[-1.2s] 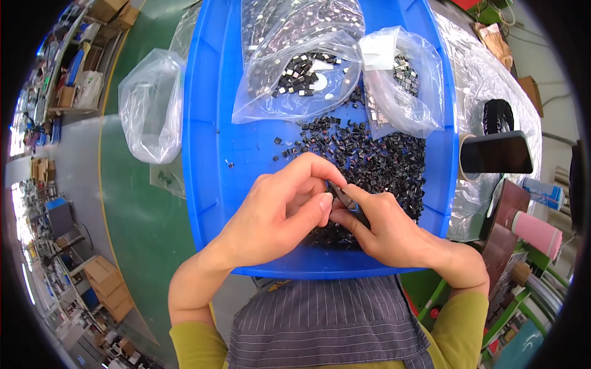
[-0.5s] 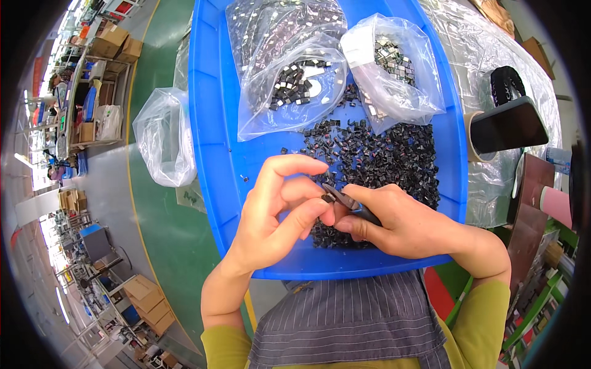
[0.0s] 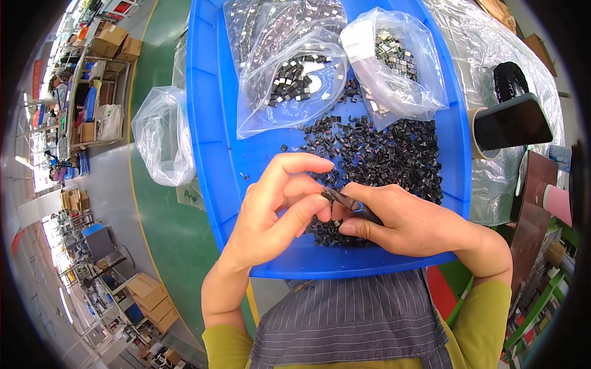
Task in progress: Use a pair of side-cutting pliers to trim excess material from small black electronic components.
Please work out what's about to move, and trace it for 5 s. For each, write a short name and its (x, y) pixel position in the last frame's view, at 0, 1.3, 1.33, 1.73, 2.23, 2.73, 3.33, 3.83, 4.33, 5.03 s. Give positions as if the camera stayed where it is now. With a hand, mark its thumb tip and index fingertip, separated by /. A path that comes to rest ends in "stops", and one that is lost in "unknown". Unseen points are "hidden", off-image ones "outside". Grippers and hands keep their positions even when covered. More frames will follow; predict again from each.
side-cutting pliers with dark handles: (351, 204) (357, 195) (357, 195) (363, 180) (360, 186) (359, 188) (358, 190) (357, 196) stops
small black electronic component: (327, 196) (331, 194) (332, 193) (319, 182) (321, 185) (323, 188) (322, 190) (322, 195) (322, 190) (323, 197)
left hand: (319, 195)/(321, 160) (325, 199)/(341, 167) (325, 197)/(341, 167) (314, 189)/(318, 161) unknown
right hand: (343, 225)/(343, 211) (346, 218)/(342, 206) (346, 217)/(342, 204) (375, 191)/(356, 156) (378, 191)/(356, 159) (376, 189)/(362, 169) (377, 197)/(358, 169) (372, 195)/(367, 187) (366, 205)/(357, 183) (369, 202)/(362, 188)

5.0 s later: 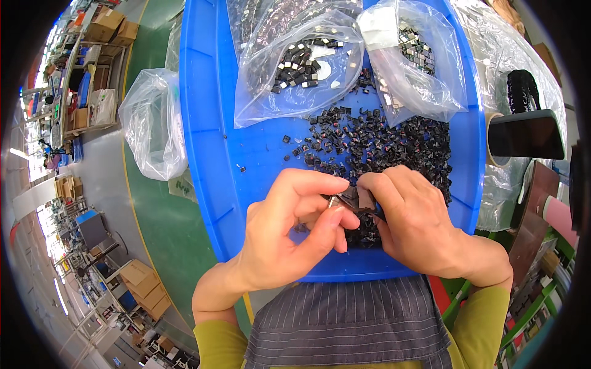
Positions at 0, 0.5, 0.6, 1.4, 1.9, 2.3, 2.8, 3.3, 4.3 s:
side-cutting pliers with dark handles: (365, 199) (359, 201) (364, 196) (365, 199) (366, 213) (369, 210) (368, 212) (366, 209) (376, 194)
left hand: (333, 207)/(337, 179) (328, 206)/(332, 173) (332, 203)/(335, 172) (333, 207)/(335, 175) (325, 205)/(338, 175) (328, 206)/(334, 156) (336, 203)/(338, 160) (336, 198)/(341, 158) (338, 198)/(341, 186)
right hand: (378, 204)/(373, 190) (359, 221)/(362, 199) (368, 210)/(366, 186) (379, 205)/(368, 184) (359, 234)/(354, 225) (356, 231)/(354, 227) (354, 239)/(352, 236) (354, 237)/(352, 227) (362, 220)/(357, 216)

